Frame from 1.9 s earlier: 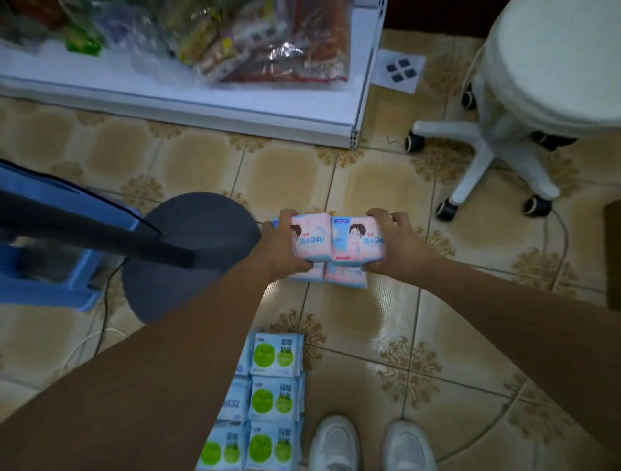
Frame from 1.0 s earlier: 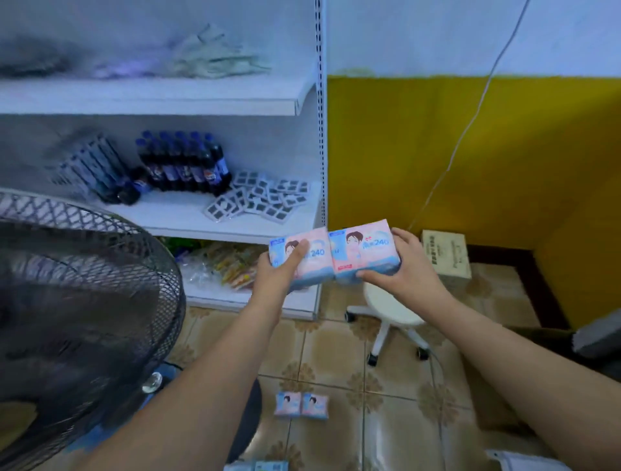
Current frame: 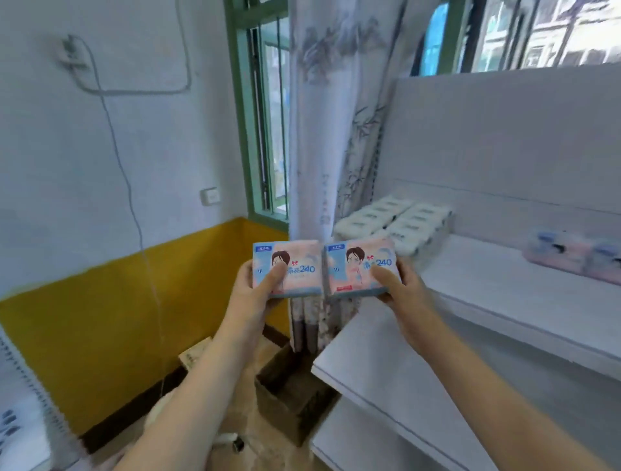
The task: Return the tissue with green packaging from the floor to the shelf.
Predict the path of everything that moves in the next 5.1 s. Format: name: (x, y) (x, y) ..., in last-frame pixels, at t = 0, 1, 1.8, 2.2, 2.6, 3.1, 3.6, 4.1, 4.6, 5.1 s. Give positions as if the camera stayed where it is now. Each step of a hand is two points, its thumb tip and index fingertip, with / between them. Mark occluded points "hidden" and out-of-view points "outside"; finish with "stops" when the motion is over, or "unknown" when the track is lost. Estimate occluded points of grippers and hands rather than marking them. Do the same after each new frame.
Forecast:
pink and blue tissue pack: (287, 268) (577, 271) (553, 259) (534, 254) stops
pink and blue tissue pack: (361, 266) outside (612, 279) (591, 271) stops
left hand: (285, 261)/(274, 256) (594, 262)/(565, 260) (553, 269)/(559, 243) (534, 264)/(539, 247) (547, 238)/(511, 214) (545, 193)/(524, 177) (430, 243)/(400, 231) (156, 457)/(125, 444) outside outside
right hand: (368, 267)/(373, 258) outside (616, 291)/(618, 257) (595, 280)/(604, 248) (609, 273)/outside (599, 226)/(608, 204) (518, 288)/(487, 258) outside/(250, 405) outside/(135, 470) outside

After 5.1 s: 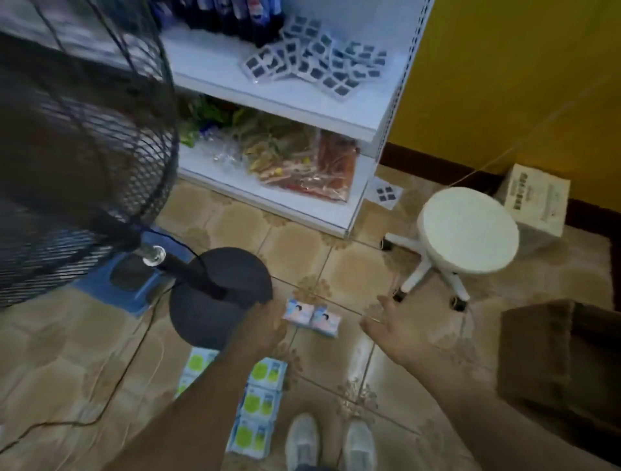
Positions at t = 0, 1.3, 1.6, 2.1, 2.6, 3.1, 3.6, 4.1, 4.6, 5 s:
pink and blue tissue pack: (298, 313) (309, 279) (319, 233) outside hidden hidden hidden hidden hidden hidden
pink and blue tissue pack: (326, 322) (342, 281) (370, 235) hidden hidden hidden hidden hidden hidden hidden
left hand: (276, 328)/(268, 322) (309, 266)/(302, 274) (320, 223)/(319, 229) outside unknown
right hand: (359, 315)/(378, 292) (345, 274)/(348, 275) (376, 228)/(378, 226) unknown

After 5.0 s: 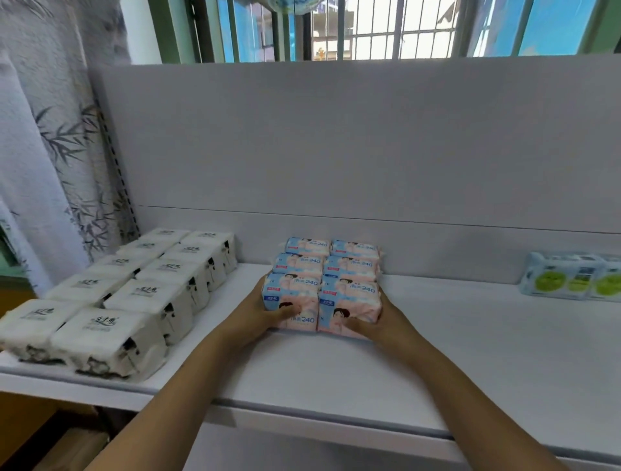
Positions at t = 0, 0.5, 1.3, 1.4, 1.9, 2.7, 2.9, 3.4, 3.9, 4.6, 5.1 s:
left hand: (300, 312)/(291, 276) (268, 264)/(279, 271) (280, 246)/(299, 254) (281, 245)/(297, 256) (299, 216)/(293, 205) outside outside unknown
right hand: (338, 323)/(355, 281) (366, 283)/(364, 268) (380, 250)/(352, 263) (380, 249)/(353, 264) (382, 231)/(384, 225) outside/(33, 397) outside unknown

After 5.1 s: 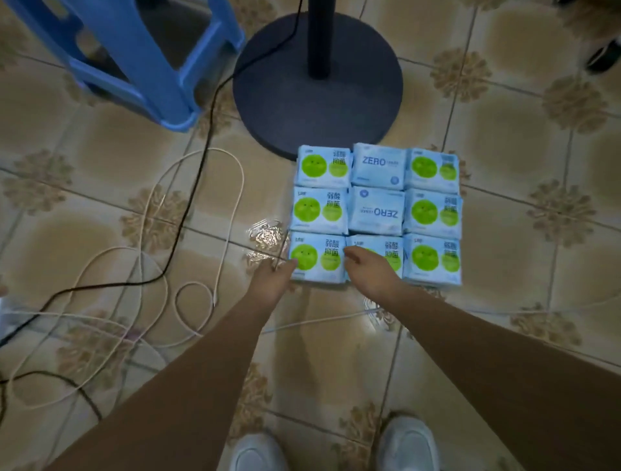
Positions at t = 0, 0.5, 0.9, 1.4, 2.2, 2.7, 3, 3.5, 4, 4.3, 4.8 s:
blue tissue pack with green smiley: (317, 257) (305, 253) (294, 235) hidden hidden hidden hidden hidden hidden hidden hidden
left hand: (295, 262)/(285, 262) (310, 259)/(306, 258) (289, 241)/(294, 237) unknown
right hand: (348, 259)/(343, 250) (331, 251)/(324, 250) (344, 215)/(330, 231) unknown

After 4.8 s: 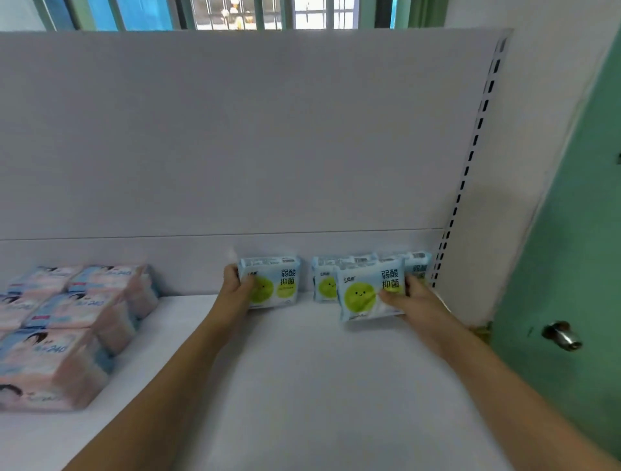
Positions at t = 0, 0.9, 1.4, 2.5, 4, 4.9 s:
blue tissue pack with green smiley: (372, 288) (283, 295) stops
blue tissue pack with green smiley: (269, 282) (284, 260) stops
left hand: (255, 279)/(251, 275) (267, 295)/(256, 282) (267, 299)/(256, 285) outside unknown
right hand: (376, 291)/(380, 279) (297, 301)/(309, 290) (298, 301)/(307, 293) (38, 420)/(64, 359) unknown

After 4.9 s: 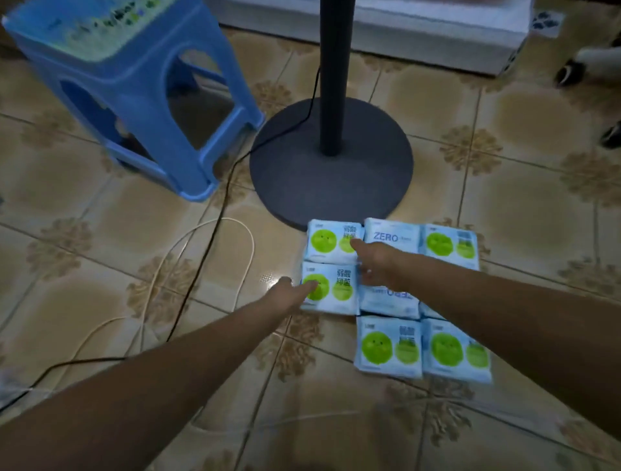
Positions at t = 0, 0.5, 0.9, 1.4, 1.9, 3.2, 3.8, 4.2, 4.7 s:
blue tissue pack with green smiley: (329, 287) (306, 294) (337, 217) hidden hidden hidden hidden hidden hidden
blue tissue pack with green smiley: hidden (314, 324) (442, 289) hidden hidden hidden hidden hidden hidden
left hand: (321, 282)/(296, 290) (304, 290)/(311, 295) (340, 194)/(349, 209) unknown
right hand: (349, 238)/(348, 255) (329, 248)/(331, 266) (424, 117)/(384, 210) unknown

